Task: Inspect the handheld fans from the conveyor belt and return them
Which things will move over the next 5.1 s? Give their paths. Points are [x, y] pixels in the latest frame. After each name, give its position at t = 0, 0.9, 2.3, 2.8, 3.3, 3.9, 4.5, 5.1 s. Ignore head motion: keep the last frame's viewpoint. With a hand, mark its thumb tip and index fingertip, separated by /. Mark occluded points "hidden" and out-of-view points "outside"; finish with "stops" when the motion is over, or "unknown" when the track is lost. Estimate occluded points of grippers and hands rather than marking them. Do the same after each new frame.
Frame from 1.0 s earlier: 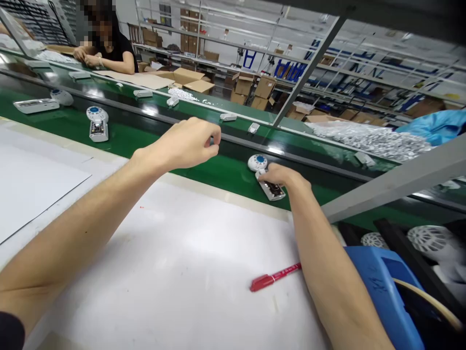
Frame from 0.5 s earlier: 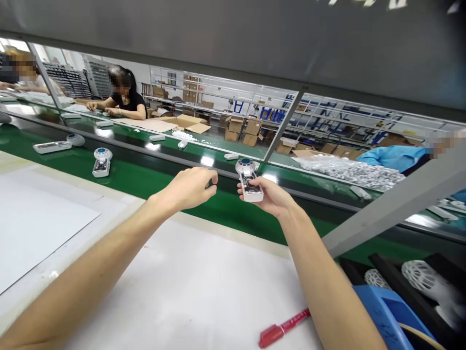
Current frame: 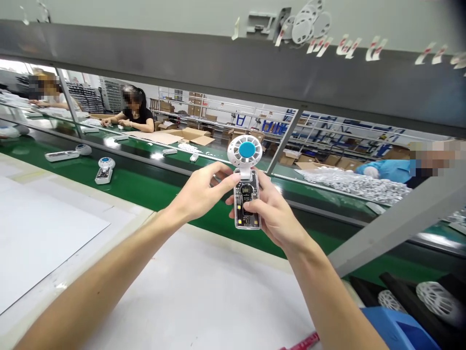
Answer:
white handheld fan with blue center: [246, 183] [236, 189] [189, 164] [212, 177] [241, 195] [267, 220] [248, 214] [201, 191]
left hand: [241, 175]/[237, 179] [232, 160]/[222, 191] [219, 162]/[210, 168] unknown
right hand: [243, 204]/[243, 166] [234, 221]/[236, 165] [252, 193]/[268, 153] [298, 175]/[297, 167] [286, 181]/[278, 177] [237, 208]/[238, 191] [244, 213]/[243, 194] [237, 229]/[232, 215]

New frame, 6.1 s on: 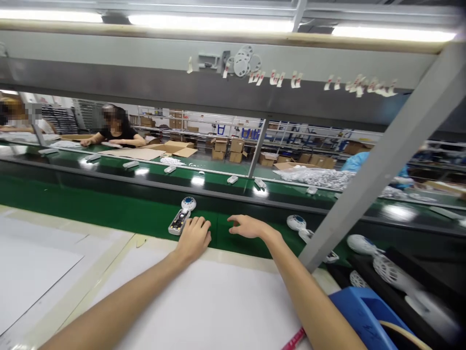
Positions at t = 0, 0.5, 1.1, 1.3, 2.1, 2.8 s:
white handheld fan with blue center: [309, 236] [309, 236] [278, 223] [271, 225] [281, 202] [271, 180]
right hand: [230, 231]/[228, 220] [251, 229]/[248, 217] [270, 238]/[288, 227] [269, 240]/[278, 231] [258, 211]/[254, 200] [256, 212]/[262, 177]

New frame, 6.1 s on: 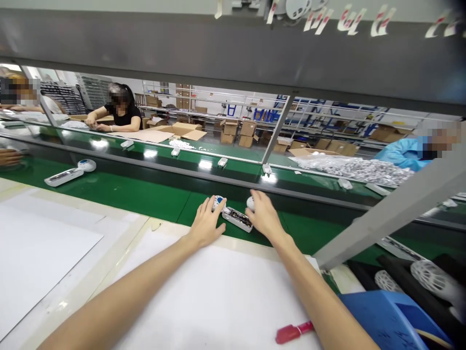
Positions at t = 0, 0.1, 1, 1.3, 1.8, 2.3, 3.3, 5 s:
white handheld fan with blue center: [255, 208] [140, 197] stops
white handheld fan with blue center: [233, 215] [223, 212] [278, 168] [278, 168] [273, 173] [275, 178] [303, 177] [348, 197]
left hand: [222, 224]/[225, 199] [220, 217]/[218, 198] [218, 210]/[220, 207] [224, 223]/[231, 213] [227, 226]/[230, 220] [225, 225]/[227, 213] [226, 227]/[225, 223] [225, 230]/[227, 215]
right hand: [248, 210]/[249, 193] [233, 223]/[231, 211] [259, 188]/[268, 169] [259, 192]/[268, 164] [255, 195]/[262, 167] [258, 207]/[262, 161] [264, 201]/[273, 157] [296, 182]/[310, 162]

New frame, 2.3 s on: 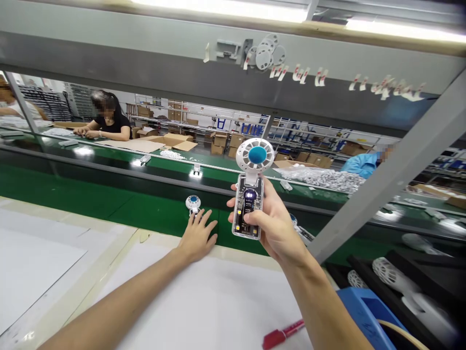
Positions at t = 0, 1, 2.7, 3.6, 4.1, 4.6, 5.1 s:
white handheld fan with blue center: [251, 188] [263, 186] [295, 201] [287, 232] [311, 252] stops
white handheld fan with blue center: [302, 230] [302, 230] [302, 230] [246, 222] [268, 222] [333, 205] [265, 188]
left hand: [214, 234]/[217, 221] [216, 235]/[215, 231] [214, 238]/[217, 224] [222, 214]/[207, 215] [226, 206]/[223, 204] [269, 212]/[248, 178] [259, 210]/[245, 172]
right hand: [242, 214]/[246, 173] [247, 207]/[255, 170] [274, 191]/[285, 174] [254, 216]/[255, 213] unknown

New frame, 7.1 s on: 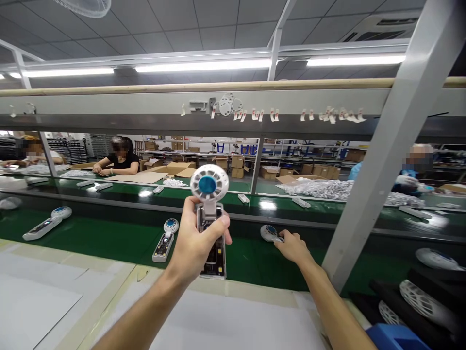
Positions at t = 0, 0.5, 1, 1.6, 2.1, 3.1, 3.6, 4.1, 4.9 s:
white handheld fan with blue center: [210, 220] [209, 231] [208, 243] [192, 219] [192, 243] [161, 250] [144, 245] stops
white handheld fan with blue center: [277, 238] [270, 240] [259, 241] [252, 198] [252, 199] [233, 214] [233, 212] [221, 216] [194, 229]
white handheld fan with blue center: [437, 260] [437, 260] [437, 260] [437, 260] [437, 260] [437, 260] [437, 260] [437, 260] [302, 251]
right hand: [278, 240]/[279, 235] [278, 247]/[286, 242] [259, 258]/[264, 253] [257, 206]/[253, 205] [251, 205]/[254, 191] [242, 226]/[251, 184] [244, 221]/[254, 183] [241, 223]/[251, 185] [269, 222]/[275, 210]

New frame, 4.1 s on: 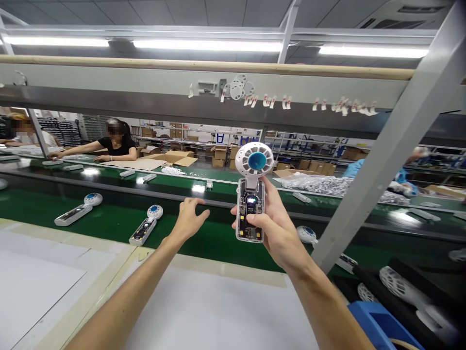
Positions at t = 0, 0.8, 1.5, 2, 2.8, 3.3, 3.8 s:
white handheld fan with blue center: [252, 193] [219, 207] [199, 215] [199, 229] [187, 219] [156, 230] [156, 230]
white handheld fan with blue center: [324, 248] [284, 240] [274, 237] [252, 216] [256, 191] [248, 195] [240, 200]
right hand: [246, 210]/[255, 174] [268, 211]/[274, 201] [277, 245]/[282, 240] [254, 216]/[249, 218] [253, 209]/[259, 172] [245, 214]/[250, 176] [238, 219]/[240, 179]

